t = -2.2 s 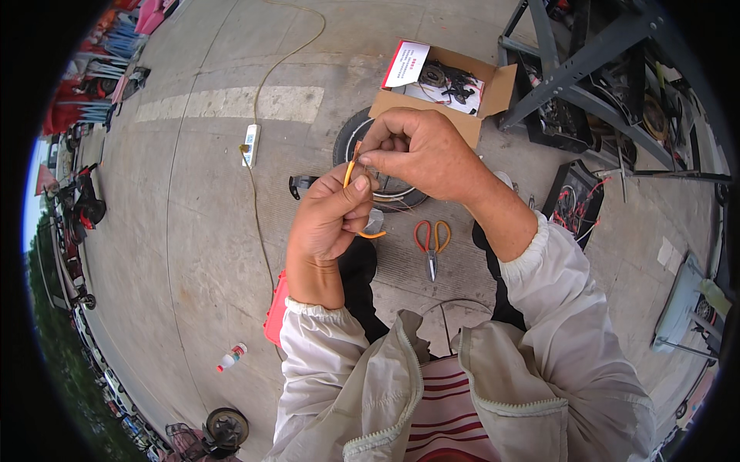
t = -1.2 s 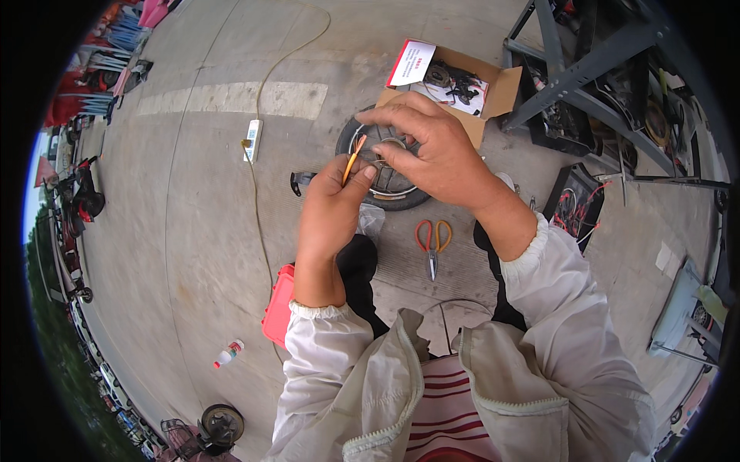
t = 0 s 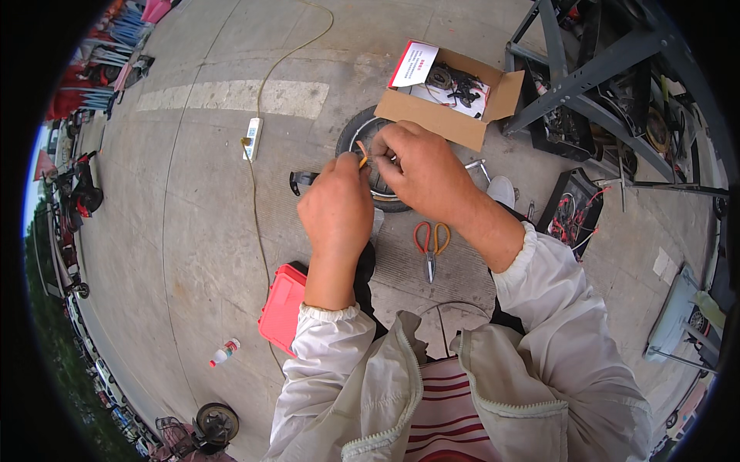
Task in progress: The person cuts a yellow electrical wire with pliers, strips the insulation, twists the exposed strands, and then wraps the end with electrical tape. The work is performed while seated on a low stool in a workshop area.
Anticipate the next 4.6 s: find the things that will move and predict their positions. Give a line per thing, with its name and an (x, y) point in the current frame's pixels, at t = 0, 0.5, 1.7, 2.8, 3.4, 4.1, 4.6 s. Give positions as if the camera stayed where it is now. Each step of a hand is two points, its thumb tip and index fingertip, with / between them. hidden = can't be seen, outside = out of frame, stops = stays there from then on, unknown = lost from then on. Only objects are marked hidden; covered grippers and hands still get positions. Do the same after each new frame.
short yellow electrical wire: (363, 163) (370, 165) (341, 170) (357, 173) (369, 186) (349, 173) (349, 169)
left hand: (362, 170)/(352, 173) (368, 173)/(360, 174) (362, 168)/(365, 174) (372, 170)/(378, 178) (391, 198)/(389, 199) (358, 176)/(364, 184) (356, 173)/(362, 180)
right hand: (381, 160)/(385, 152) (386, 159)/(387, 152) (381, 159)/(359, 132) (385, 157)/(384, 148) (395, 139)/(401, 133) (371, 157)/(372, 146) (374, 159)/(367, 135)

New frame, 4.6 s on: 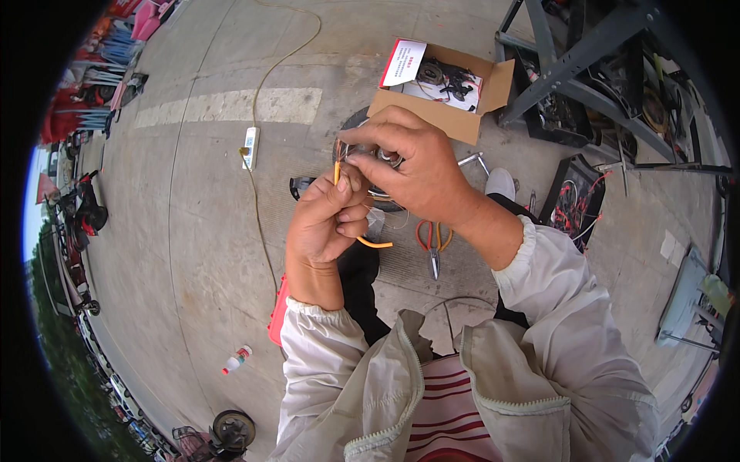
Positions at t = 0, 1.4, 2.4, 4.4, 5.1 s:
short yellow electrical wire: (336, 174) (351, 175) (306, 169) (365, 216) (372, 358)
left hand: (343, 178)/(351, 184) (364, 176)/(370, 179) (318, 159)/(327, 161) (382, 209)/(386, 210) (391, 352)/(395, 351)
right hand: (360, 163)/(351, 140) (372, 157)/(376, 148) (383, 139)/(385, 130) (379, 217)/(377, 207) (584, 327)/(586, 326)

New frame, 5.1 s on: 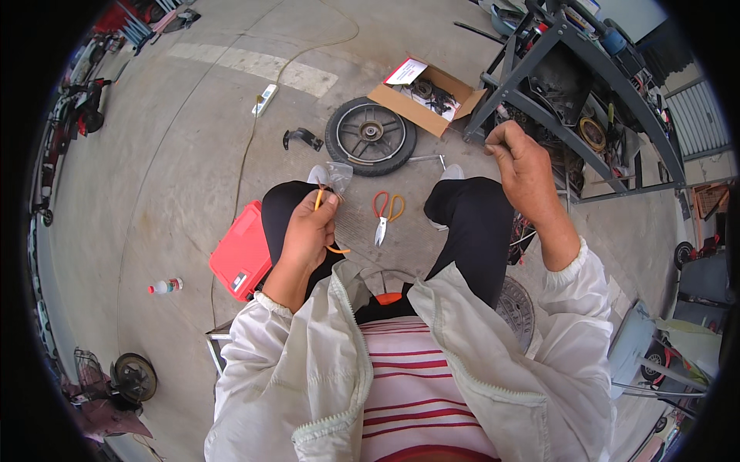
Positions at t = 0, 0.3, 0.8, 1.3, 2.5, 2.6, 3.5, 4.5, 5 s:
short yellow electrical wire: (319, 200) (352, 210) (362, 221) (356, 221) (365, 228) (364, 229) (365, 228) (367, 235) (373, 244)
left hand: (337, 196)/(339, 202) (369, 204)/(378, 211) (379, 217)/(387, 222) (378, 220)/(382, 222) (390, 229)/(391, 238) (387, 229)/(389, 238) (386, 231)/(391, 235) (389, 236)/(390, 237) (397, 250)/(399, 254)
right hand: (489, 150)/(489, 144) (401, 219)/(403, 209) (394, 228)/(396, 221) (390, 225)/(394, 214) (398, 206)/(398, 184) (388, 225)/(385, 183) (388, 233)/(374, 200) (392, 236)/(395, 224) (388, 232)/(390, 223)

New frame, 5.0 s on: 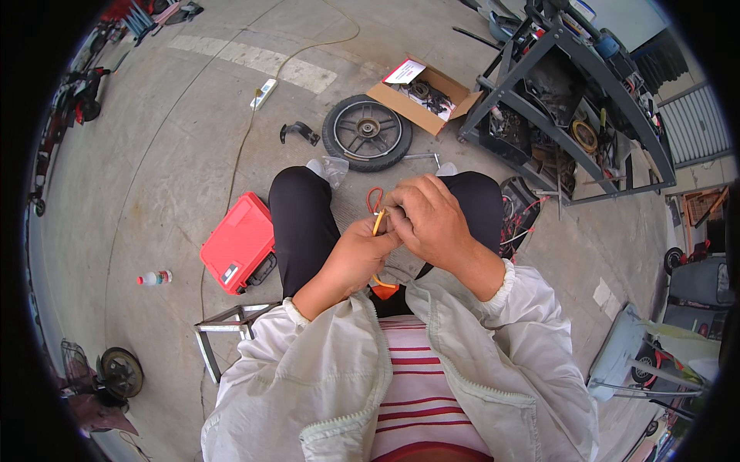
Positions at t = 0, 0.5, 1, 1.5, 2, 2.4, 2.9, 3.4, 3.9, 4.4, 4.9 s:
left hand: (401, 230)/(403, 235) (389, 218)/(388, 227) (387, 222)/(389, 224) (395, 228)/(390, 234) (391, 222)/(393, 223) (392, 221)/(395, 222) (394, 225)/(396, 223) (397, 227)/(397, 232) (385, 221)/(386, 226) stops
right hand: (394, 210)/(398, 200) (390, 210)/(394, 194) (388, 213)/(397, 205) (433, 157)/(443, 156) (399, 208)/(393, 198) (398, 217)/(400, 206) (393, 214)/(400, 205) (407, 198)/(415, 192) (391, 222)/(384, 184) (397, 229)/(389, 189) (401, 230)/(393, 191)

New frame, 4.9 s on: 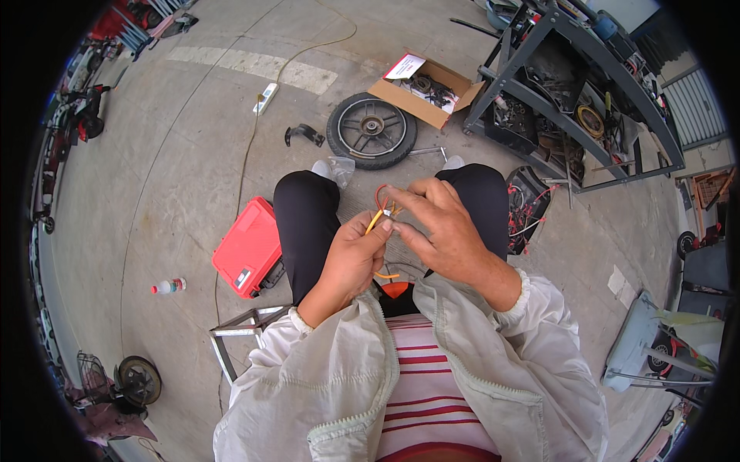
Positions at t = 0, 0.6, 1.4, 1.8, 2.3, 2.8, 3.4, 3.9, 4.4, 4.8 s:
short yellow electrical wire: (373, 222) (379, 227) (351, 210) (360, 212) (367, 219) (366, 221) (374, 226) (342, 213) (364, 215) (369, 221)
left hand: (389, 221)/(392, 226) (396, 227)/(398, 232) (370, 203)/(373, 211) (379, 204)/(381, 213) (390, 216)/(390, 223) (385, 218)/(388, 222) (395, 225)/(396, 230) (361, 203)/(365, 210) (383, 208)/(385, 215) (389, 215)/(390, 222)
right hand: (404, 228)/(394, 190) (402, 218)/(407, 208) (414, 215)/(417, 203) (400, 210)/(403, 202) (399, 206)/(392, 180) (389, 225)/(376, 190) (395, 214)/(400, 206) (455, 168)/(461, 161) (403, 210)/(407, 204) (392, 215)/(378, 183)

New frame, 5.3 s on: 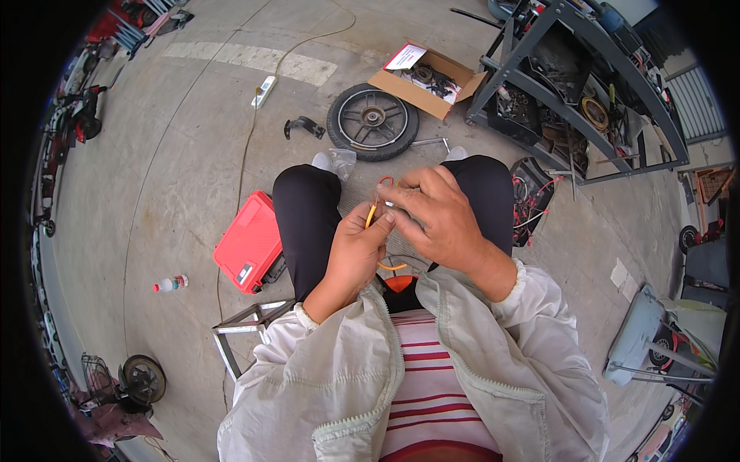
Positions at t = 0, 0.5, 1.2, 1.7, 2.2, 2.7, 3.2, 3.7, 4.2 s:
short yellow electrical wire: (370, 216) (383, 222) (374, 220) (372, 218) (379, 222) (360, 222) (359, 211) (364, 213) (354, 210)
left hand: (391, 210)/(393, 217) (406, 224)/(406, 227) (390, 216)/(390, 224) (391, 213)/(390, 222) (395, 220)/(395, 228) (377, 214)/(379, 222) (379, 201)/(383, 207) (384, 207)/(384, 211) (369, 201)/(376, 206)
right hand: (397, 213)/(387, 189) (403, 199)/(407, 193) (396, 218)/(387, 188) (401, 223)/(391, 195) (399, 214)/(405, 208) (485, 128)/(491, 127) (399, 208)/(403, 200) (399, 206)/(402, 195) (390, 230)/(385, 218)

